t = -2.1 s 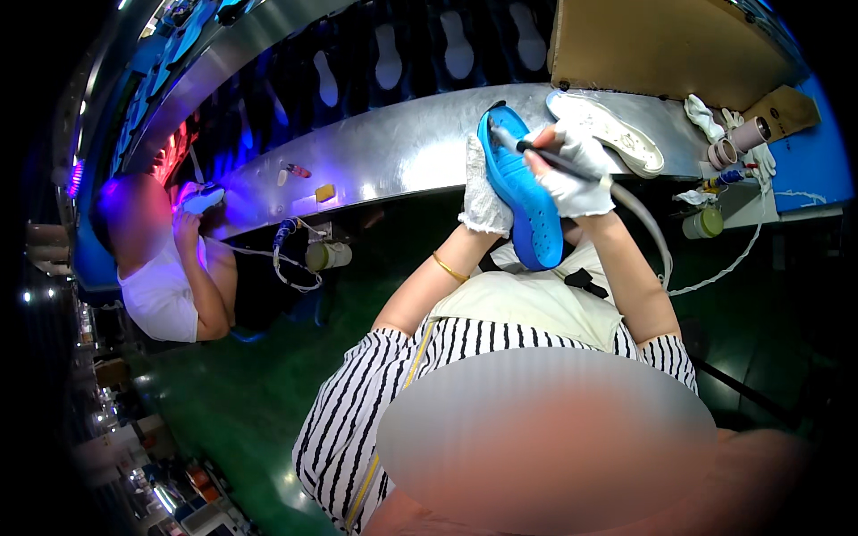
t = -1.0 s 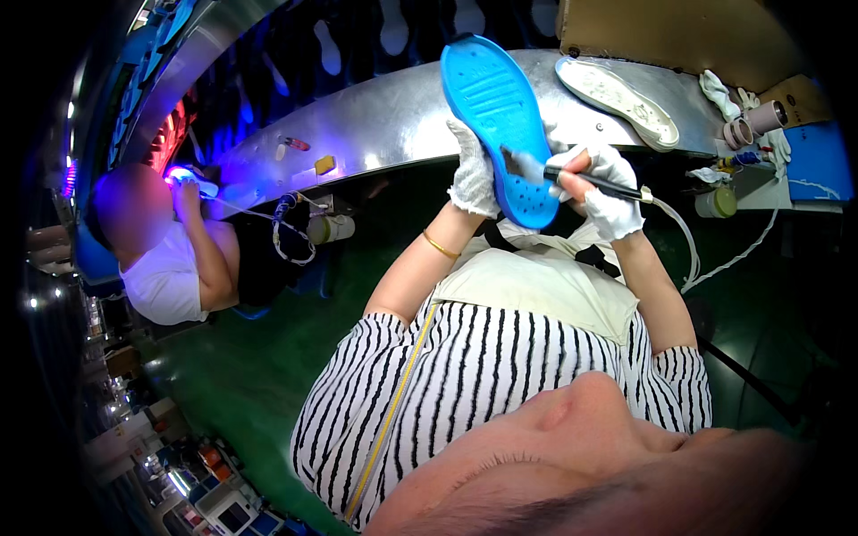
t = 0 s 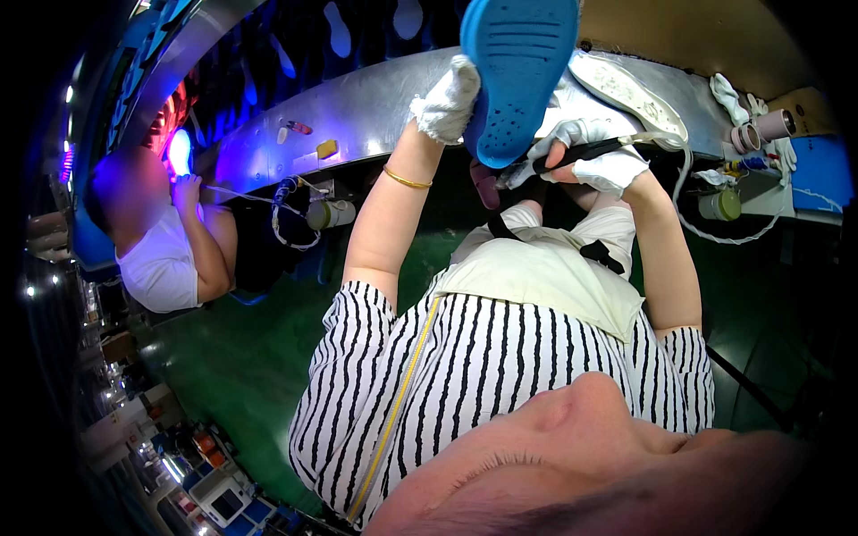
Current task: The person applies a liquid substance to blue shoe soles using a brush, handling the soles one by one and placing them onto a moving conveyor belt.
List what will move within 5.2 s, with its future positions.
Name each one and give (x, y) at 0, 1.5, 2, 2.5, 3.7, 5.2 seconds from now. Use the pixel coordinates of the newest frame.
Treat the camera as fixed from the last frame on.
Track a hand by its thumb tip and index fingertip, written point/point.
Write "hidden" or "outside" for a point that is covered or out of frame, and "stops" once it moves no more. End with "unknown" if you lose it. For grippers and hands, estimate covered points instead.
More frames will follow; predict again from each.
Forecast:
blue shoe sole: (516, 70) (506, 122) (531, 123) (507, 90) (509, 52) (573, 89)
black-handled brush with hose: (566, 157) (594, 118) (579, 129) (570, 162) (575, 150) (621, 138)
left hand: (451, 70)/(536, 59) (481, 83)/(529, 90) (483, 79)/(536, 79) (439, 62)/(511, 57) (442, 51)/(512, 33) (540, 44)/(560, 74)
right hand: (555, 174)/(552, 161) (581, 118)/(593, 105) (560, 131)/(570, 114) (547, 165)/(552, 149) (562, 162)/(564, 154) (603, 152)/(604, 144)

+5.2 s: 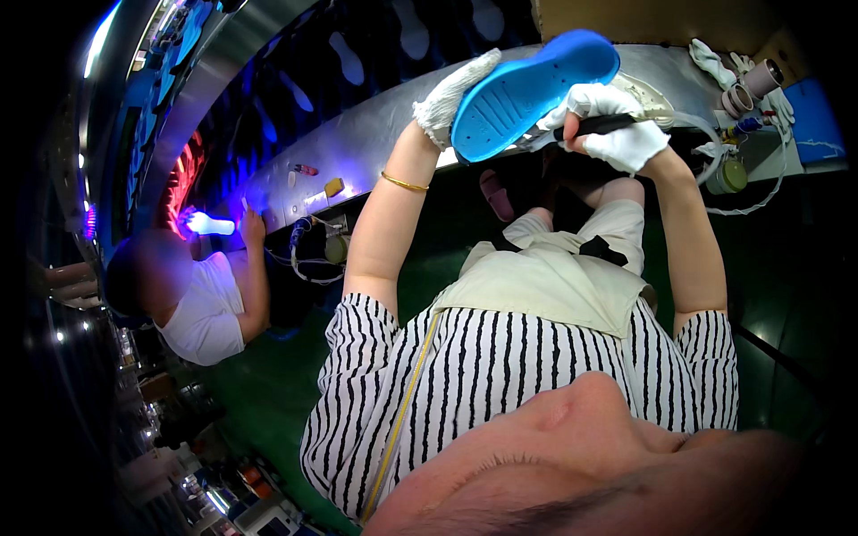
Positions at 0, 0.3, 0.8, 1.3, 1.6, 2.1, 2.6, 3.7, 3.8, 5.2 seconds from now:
blue shoe sole: (534, 91) (508, 63) (493, 82) (506, 83) (496, 73) outside outside hidden hidden hidden
blue shoe sole: hidden hidden hidden hidden hidden hidden hidden (496, 178) (503, 172) (482, 134)
black-handled brush with hose: (587, 127) (541, 175) (545, 137) (571, 48) (562, 48) (662, 80) (631, 93) (549, 107) (545, 103) (559, 185)
left hand: (490, 55)/(520, 79) (445, 51)/(506, 57) (448, 84)/(490, 72) (451, 83)/(505, 68) (440, 71)/(497, 61) outside outside (408, 123)/(486, 99) (416, 121)/(490, 98) (415, 146)/(507, 109)
right hand: (573, 146)/(570, 138) (529, 185)/(528, 178) (524, 137)/(527, 131) (544, 46)/(548, 45) (540, 54)/(543, 44) (631, 75)/(643, 65) (610, 97)/(625, 89) (532, 112)/(539, 99) (529, 113)/(536, 100) (545, 194)/(550, 186)

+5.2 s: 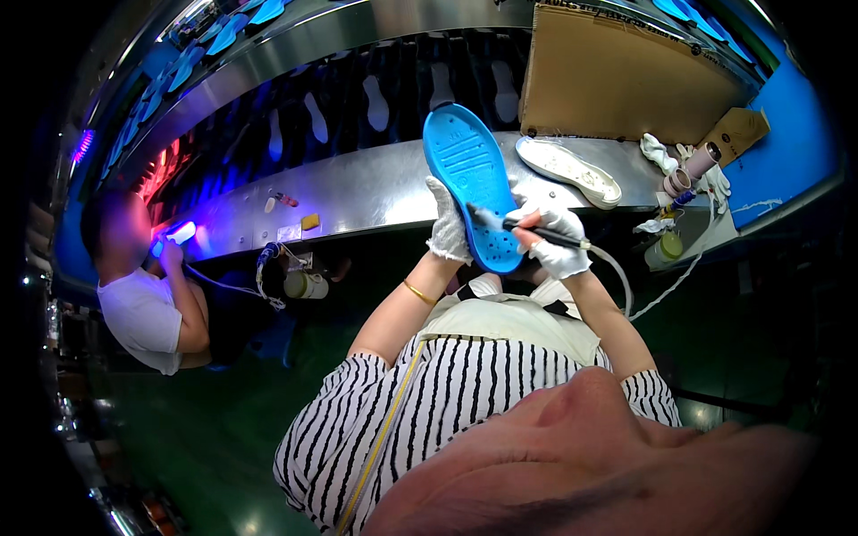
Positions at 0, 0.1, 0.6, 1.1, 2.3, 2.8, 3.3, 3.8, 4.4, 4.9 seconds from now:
blue shoe sole: (473, 185) (462, 182) (432, 159) (462, 143) (485, 167) (466, 210) (490, 221) (476, 204) (491, 170) (479, 141)
black-handled brush with hose: (530, 229) (520, 242) (530, 220) (521, 223) (540, 209) (549, 205) (541, 212) (517, 251) (555, 199) (527, 226)
left hand: (421, 182)/(494, 171) (410, 180)/(486, 160) (377, 177)/(463, 131) (406, 157)/(481, 129) (483, 119)/(497, 144) (438, 173)/(484, 178) (450, 190)/(493, 186) (428, 179)/(480, 167) (428, 168)/(497, 154) (423, 161)/(482, 134)
right hand: (518, 236)/(522, 229) (508, 246)/(512, 238) (522, 228)/(526, 224) (515, 235)/(517, 226) (535, 222)/(533, 214) (533, 207)/(544, 194) (521, 216)/(529, 201) (501, 251)/(505, 235) (541, 203)/(542, 197) (514, 236)/(518, 228)

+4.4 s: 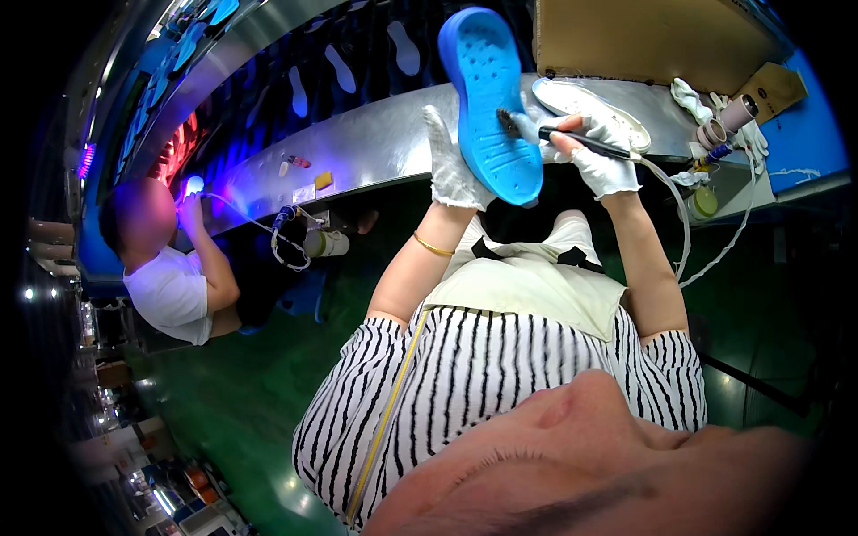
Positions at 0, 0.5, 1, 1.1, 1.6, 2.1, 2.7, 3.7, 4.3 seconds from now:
blue shoe sole: (492, 107) (476, 77) (481, 81) (483, 75) (495, 76) (546, 84) (563, 127) (550, 120) (519, 125)
black-handled brush with hose: (568, 137) (536, 167) (543, 166) (539, 175) (542, 165) (540, 159) (599, 150) (600, 126) (581, 159)
left hand: (421, 110)/(499, 90) (415, 103)/(481, 71) (417, 86)/(481, 72) (422, 81)/(484, 72) (434, 70)/(499, 70) (492, 60)/(524, 79) (550, 91)/(563, 103) (504, 100)/(550, 107) (464, 108)/(532, 119)
right hand: (552, 142)/(553, 135) (522, 178)/(526, 169) (532, 183)/(530, 174) (532, 190)/(530, 180) (533, 177)/(534, 170) (537, 172)/(538, 163) (590, 164)/(592, 156) (581, 124)/(587, 122) (581, 174)/(586, 163)

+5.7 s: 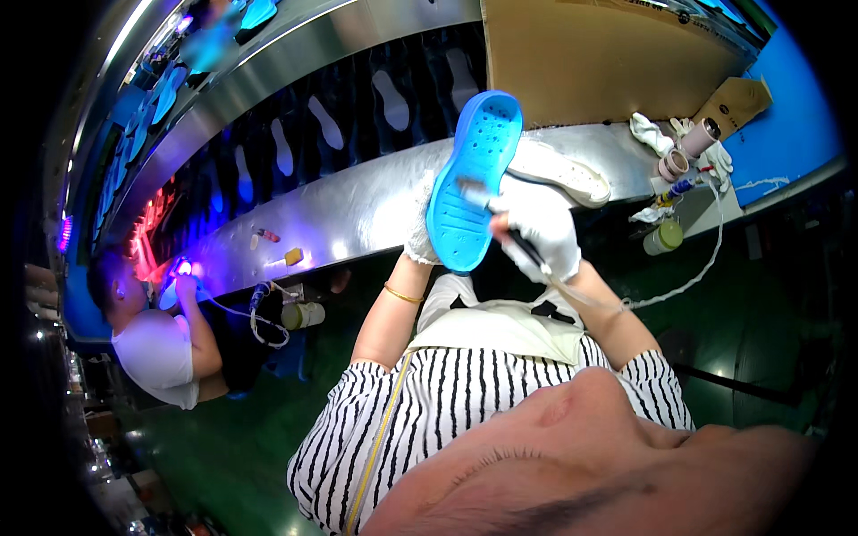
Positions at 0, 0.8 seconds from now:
blue shoe sole: (473, 181) (517, 150)
black-handled brush with hose: (509, 228) (575, 32)
left hand: (416, 182)/(469, 175) (469, 152)/(524, 158)
right hand: (507, 225)/(506, 220) (594, 36)/(596, 34)

